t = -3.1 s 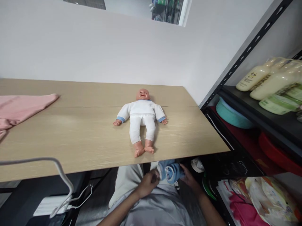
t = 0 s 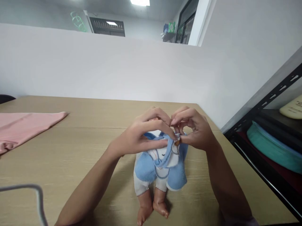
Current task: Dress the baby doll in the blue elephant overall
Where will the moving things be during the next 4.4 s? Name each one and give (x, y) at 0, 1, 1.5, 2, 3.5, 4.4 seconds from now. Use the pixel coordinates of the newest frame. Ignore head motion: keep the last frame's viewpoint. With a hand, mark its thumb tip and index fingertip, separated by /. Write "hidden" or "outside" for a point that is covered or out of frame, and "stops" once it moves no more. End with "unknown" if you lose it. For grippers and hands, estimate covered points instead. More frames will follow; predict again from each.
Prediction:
blue elephant overall: (161, 158) (164, 154) (154, 158) (149, 146) (166, 151) (154, 198)
left hand: (172, 147)/(175, 141) (163, 148)/(161, 140) (161, 133)/(155, 120) (152, 131)/(156, 124) (149, 146)/(144, 149) (141, 203)/(140, 194)
right hand: (169, 138)/(172, 127) (171, 127)/(180, 128) (176, 159)/(166, 139) (160, 161)/(153, 142) (185, 157)/(159, 135) (154, 206)/(149, 202)

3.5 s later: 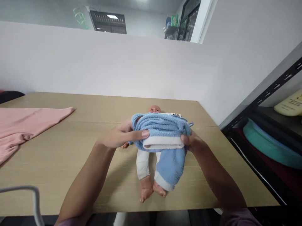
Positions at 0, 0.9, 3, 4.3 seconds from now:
blue elephant overall: (164, 141) (153, 185) (157, 166) (160, 168)
left hand: (149, 134)/(145, 138) (142, 185)/(142, 179) (134, 161)/(136, 160) (162, 155)/(165, 155)
right hand: (178, 143)/(158, 128) (153, 188)/(150, 185) (161, 166)/(159, 154) (173, 174)/(162, 159)

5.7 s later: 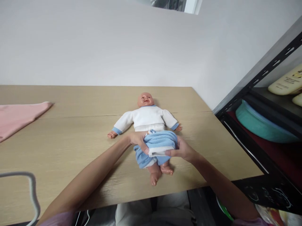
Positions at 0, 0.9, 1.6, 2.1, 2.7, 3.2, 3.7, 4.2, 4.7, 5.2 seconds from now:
blue elephant overall: (157, 146) (166, 164) (165, 164) (160, 159) (157, 154) (152, 150) (151, 149) (152, 145) (153, 142) (151, 142)
baby doll in white clothes: (150, 127) (149, 127) (150, 126) (150, 127) (149, 128) (149, 128) (149, 128) (149, 128) (150, 129) (150, 133)
left hand: (148, 158)/(163, 146) (163, 165)/(161, 159) (164, 162)/(163, 153) (166, 165)/(166, 157) (156, 155)/(155, 146) (140, 150)/(142, 143) (137, 151)/(139, 146) (138, 136)/(139, 132) (140, 131)/(139, 130) (137, 128)/(135, 129)
right hand: (164, 151)/(158, 140) (178, 168)/(177, 162) (172, 172)/(173, 156) (172, 162)/(176, 150) (173, 155)/(171, 150) (163, 135)/(164, 135) (162, 136)/(163, 135) (165, 135)/(165, 136) (164, 128)/(166, 129) (164, 127)/(164, 126)

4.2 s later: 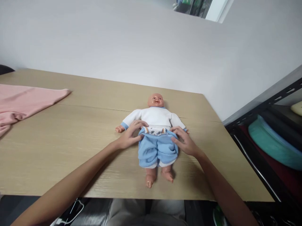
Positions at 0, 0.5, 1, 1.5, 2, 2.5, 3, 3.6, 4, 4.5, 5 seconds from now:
baby doll in white clothes: (157, 129) (158, 130) (157, 134) (157, 133) (158, 133) (158, 134) (160, 134) (160, 135) (159, 135) stops
left hand: (145, 135)/(146, 131) (148, 130)/(146, 129) (145, 127)/(143, 128) (149, 123)/(148, 123) (144, 123)/(145, 122) (143, 132)/(144, 128) (147, 126)/(150, 123) (145, 122)/(143, 125) (144, 120)/(144, 123) (142, 120)/(142, 121) (140, 122)/(140, 124)
right hand: (172, 139)/(172, 139) (171, 131)/(172, 132) (172, 130)/(171, 130) (168, 126)/(171, 128) (174, 128)/(171, 125) (173, 130)/(173, 133) (176, 127)/(174, 125) (177, 128)/(177, 132) (174, 126)/(173, 129) (169, 122)/(170, 117) unknown

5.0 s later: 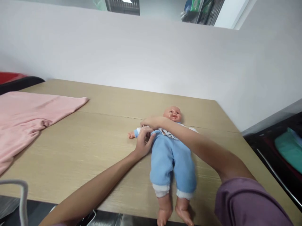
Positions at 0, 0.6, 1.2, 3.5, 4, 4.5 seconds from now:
left hand: (154, 133)/(154, 134) (151, 142)/(152, 140) (150, 126)/(149, 128) (166, 122)/(164, 122) unknown

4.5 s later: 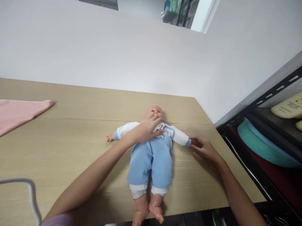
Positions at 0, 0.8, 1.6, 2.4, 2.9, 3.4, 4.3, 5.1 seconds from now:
blue elephant overall: (151, 157) (152, 156) (151, 157) (152, 155) (152, 155) (151, 158) (151, 157) (152, 151)
baby doll in white clothes: (152, 148) (152, 147) (152, 147) (152, 146) (152, 146) (152, 147) (152, 147) (151, 141)
left hand: (163, 130)/(165, 124) (170, 137)/(171, 136) (171, 128)/(169, 128) (170, 129)/(168, 129) (164, 123)/(164, 125) (159, 125)/(163, 121) (170, 133)/(169, 133) (172, 136)/(172, 128)
right hand: (190, 145)/(188, 140) (174, 137)/(177, 129) (174, 133)/(172, 134) unknown

